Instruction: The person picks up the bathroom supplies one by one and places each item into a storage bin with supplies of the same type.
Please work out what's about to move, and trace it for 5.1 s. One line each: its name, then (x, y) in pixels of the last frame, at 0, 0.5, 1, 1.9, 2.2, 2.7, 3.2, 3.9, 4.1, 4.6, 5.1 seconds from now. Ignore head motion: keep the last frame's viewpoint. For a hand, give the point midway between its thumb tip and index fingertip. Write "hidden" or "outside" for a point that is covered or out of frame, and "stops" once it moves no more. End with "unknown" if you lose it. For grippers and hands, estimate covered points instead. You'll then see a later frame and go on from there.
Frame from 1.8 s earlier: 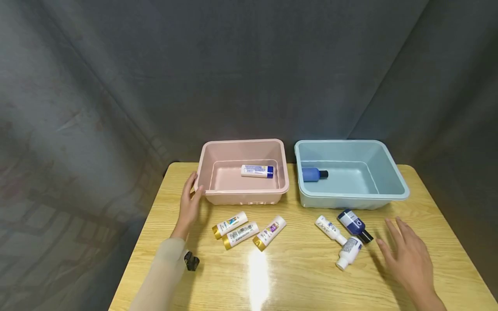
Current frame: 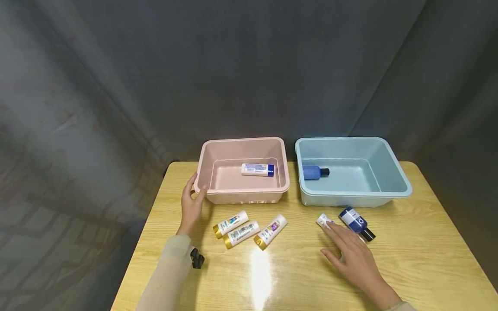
right hand: (327, 241) (308, 243) (296, 242) (273, 239) (268, 238) (260, 233) (247, 226) (229, 225) stops

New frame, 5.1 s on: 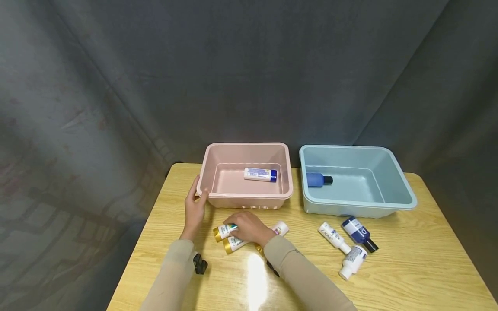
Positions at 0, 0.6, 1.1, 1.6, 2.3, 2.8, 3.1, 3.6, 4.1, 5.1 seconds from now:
white bottle with gold cap and teal label: (231, 228) (232, 228) (233, 226) (233, 225) (237, 225) (239, 225) (239, 225) (239, 218) (236, 208) (237, 188)
right hand: (228, 231) (229, 231) (229, 229) (228, 229) (232, 228) (234, 229) (235, 228) (236, 219) (233, 210) (236, 191)

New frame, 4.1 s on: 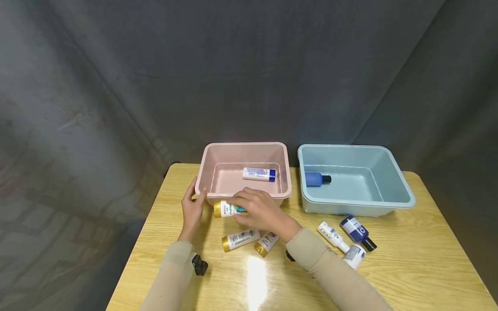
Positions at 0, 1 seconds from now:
white bottle with gold cap and teal label: (234, 208) (235, 188)
right hand: (231, 210) (235, 190)

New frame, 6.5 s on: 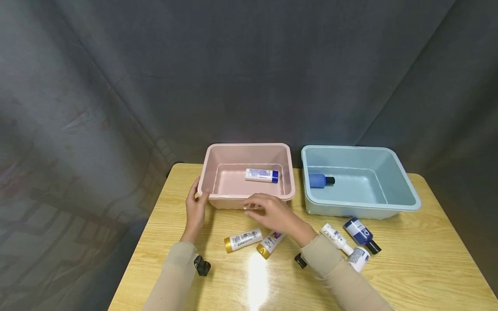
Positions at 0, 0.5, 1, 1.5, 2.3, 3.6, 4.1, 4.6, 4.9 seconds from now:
right hand: (245, 212) (243, 223) (246, 229) (246, 235) (245, 241) (243, 245) (242, 242) stops

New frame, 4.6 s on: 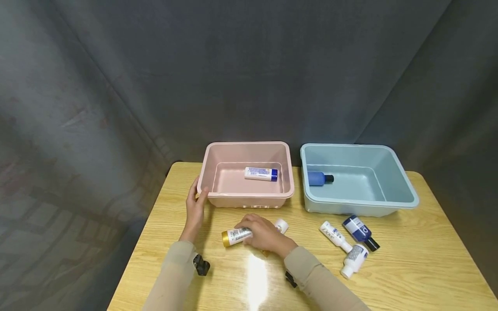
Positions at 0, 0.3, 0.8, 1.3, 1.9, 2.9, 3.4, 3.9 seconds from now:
white bottle with gold cap and black text: (242, 234) (241, 233) (241, 233) (242, 232) (241, 227) (245, 207) (244, 200) (247, 193)
right hand: (241, 239) (241, 237) (240, 236) (242, 236) (243, 230) (245, 211) (245, 203) (248, 196)

